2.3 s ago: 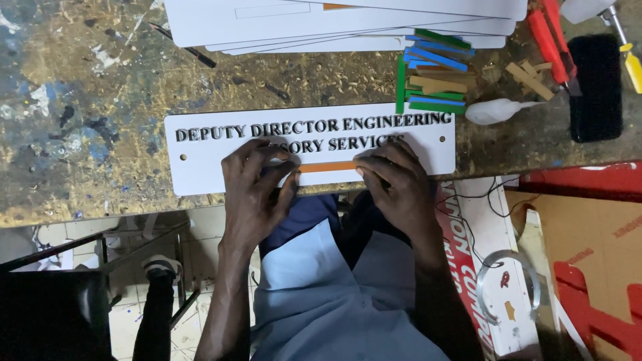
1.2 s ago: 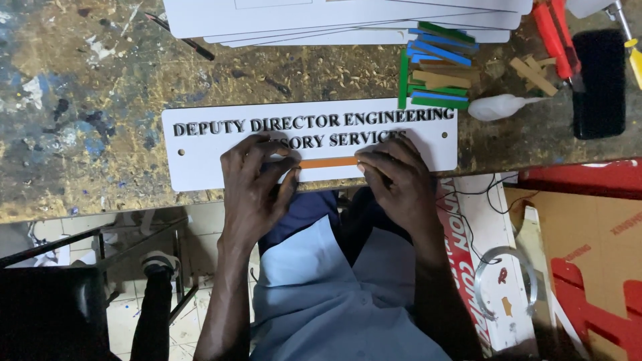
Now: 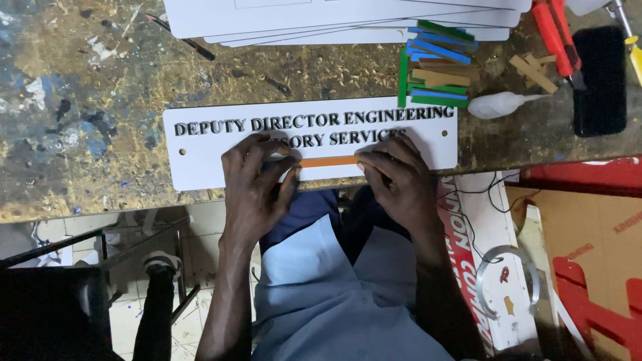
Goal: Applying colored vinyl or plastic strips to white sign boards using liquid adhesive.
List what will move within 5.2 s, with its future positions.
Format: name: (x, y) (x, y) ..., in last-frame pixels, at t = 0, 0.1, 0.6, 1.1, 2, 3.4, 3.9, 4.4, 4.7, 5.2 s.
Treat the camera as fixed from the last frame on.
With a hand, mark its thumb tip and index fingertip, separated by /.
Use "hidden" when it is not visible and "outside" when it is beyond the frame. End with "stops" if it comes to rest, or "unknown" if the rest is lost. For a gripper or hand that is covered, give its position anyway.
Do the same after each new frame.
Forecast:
small translucent glue bottle: (496, 104) (496, 104) (496, 104) (496, 104) (496, 93) (286, 175) (277, 177) (275, 177) (285, 178) (309, 178)
blue plastic strip: hidden hidden hidden hidden (274, 167) (180, 161) (184, 162) (188, 160) stops
left hand: (298, 166)/(299, 162) (298, 167)/(299, 160) (295, 168)/(299, 160) (300, 170)/(298, 162) (284, 174)/(286, 157) (190, 164)/(184, 147) (193, 163)/(190, 147) (195, 162)/(191, 146) stops
right hand: (363, 161)/(352, 154) (363, 161)/(351, 154) (362, 161)/(354, 150) (387, 162)/(387, 152) (482, 104)/(522, 87) (283, 185)/(290, 165) (274, 186)/(280, 168) (273, 187)/(278, 169) (284, 186)/(288, 168) (308, 187)/(314, 169)

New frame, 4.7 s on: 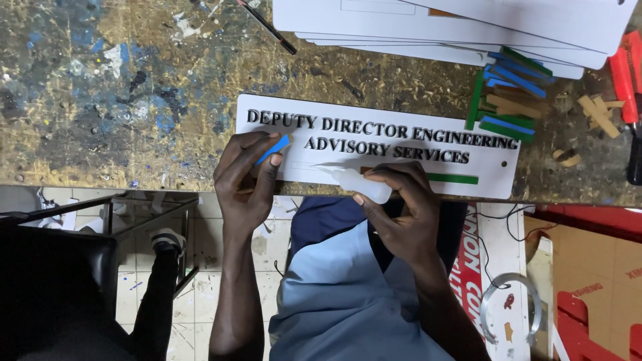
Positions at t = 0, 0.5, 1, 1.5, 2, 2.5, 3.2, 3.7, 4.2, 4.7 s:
small translucent glue bottle: (360, 185) (383, 188) (399, 192) (432, 181) (415, 93) (404, 93) stops
blue plastic strip: (270, 151) (272, 152) (274, 152) (293, 158) (303, 163) (311, 161) (333, 178) (324, 170) stops
left hand: (275, 155)/(276, 137) (278, 155)/(279, 137) (278, 155)/(280, 137) (291, 164)/(299, 150) (301, 170)/(320, 159) (309, 170)/(323, 155) (331, 183)/(340, 164) (284, 170)/(287, 163) (289, 170)/(292, 164) (288, 167)/(292, 162)
right hand: (358, 192)/(367, 175) (380, 196)/(391, 180) (397, 200)/(409, 183) (432, 194)/(448, 169) (411, 106)/(431, 76) (394, 156)/(392, 143) (356, 183)/(353, 174) (355, 176)/(351, 168) (355, 173)/(351, 170) (357, 171)/(350, 165)

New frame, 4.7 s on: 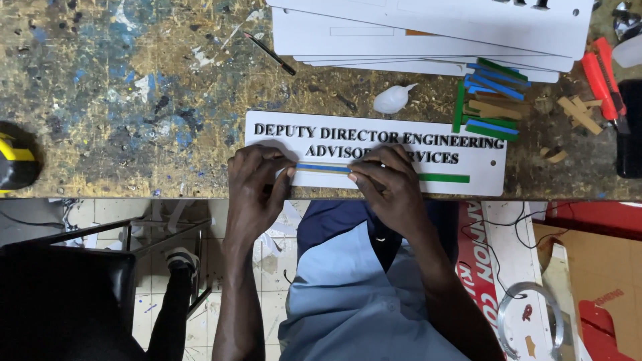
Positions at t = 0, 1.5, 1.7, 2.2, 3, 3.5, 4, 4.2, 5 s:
blue plastic strip: (323, 167) (316, 211) (297, 217) (288, 210) (279, 212) (300, 199) (300, 181) (299, 184) (291, 194)
left hand: (291, 170)/(294, 165) (304, 190)/(307, 207) (299, 199)/(310, 206) (283, 199)/(294, 193) (276, 207)/(283, 200) (297, 196)/(301, 189) (295, 183)/(300, 172) (291, 186)/(298, 181) (286, 208)/(294, 191)
right hand: (352, 171)/(346, 167) (339, 174)/(338, 180) (314, 178)/(311, 185) (291, 191)/(279, 187) (289, 194)/(279, 189) (311, 185)/(305, 181) (308, 174)/(305, 168) (308, 176)/(304, 175) (298, 199)/(299, 195)

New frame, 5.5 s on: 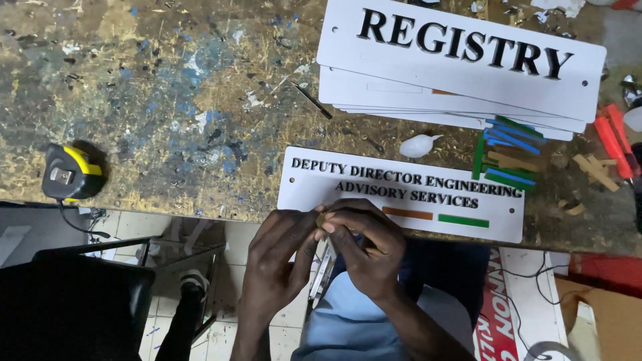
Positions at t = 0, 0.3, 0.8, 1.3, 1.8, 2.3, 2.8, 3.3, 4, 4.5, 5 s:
blue plastic strip: (321, 221) (323, 219) (324, 224) (323, 227) (286, 209) (252, 196) (258, 194) (312, 215) (352, 217) (346, 203) (347, 202)
brown backing paper strip: hidden hidden hidden hidden (319, 231) (304, 236) (295, 259) hidden hidden hidden hidden
left hand: (318, 236)/(323, 208) (316, 237)/(322, 211) (322, 236)/(328, 218) (326, 235)/(327, 225) (279, 208)/(280, 197) (235, 193)/(239, 181) (244, 187)/(246, 178) (319, 220)/(324, 209) (358, 231)/(358, 199) (319, 200)/(322, 194) (323, 202)/(326, 193)
right hand: (327, 224)/(326, 220) (330, 223)/(327, 221) (331, 229)/(332, 221) (342, 232)/(335, 225) (352, 234)/(339, 243) (338, 248)/(327, 256) (309, 253)/(294, 257) (347, 218)/(338, 209) (376, 220)/(368, 211) (372, 207)/(365, 203) (371, 205)/(364, 201)

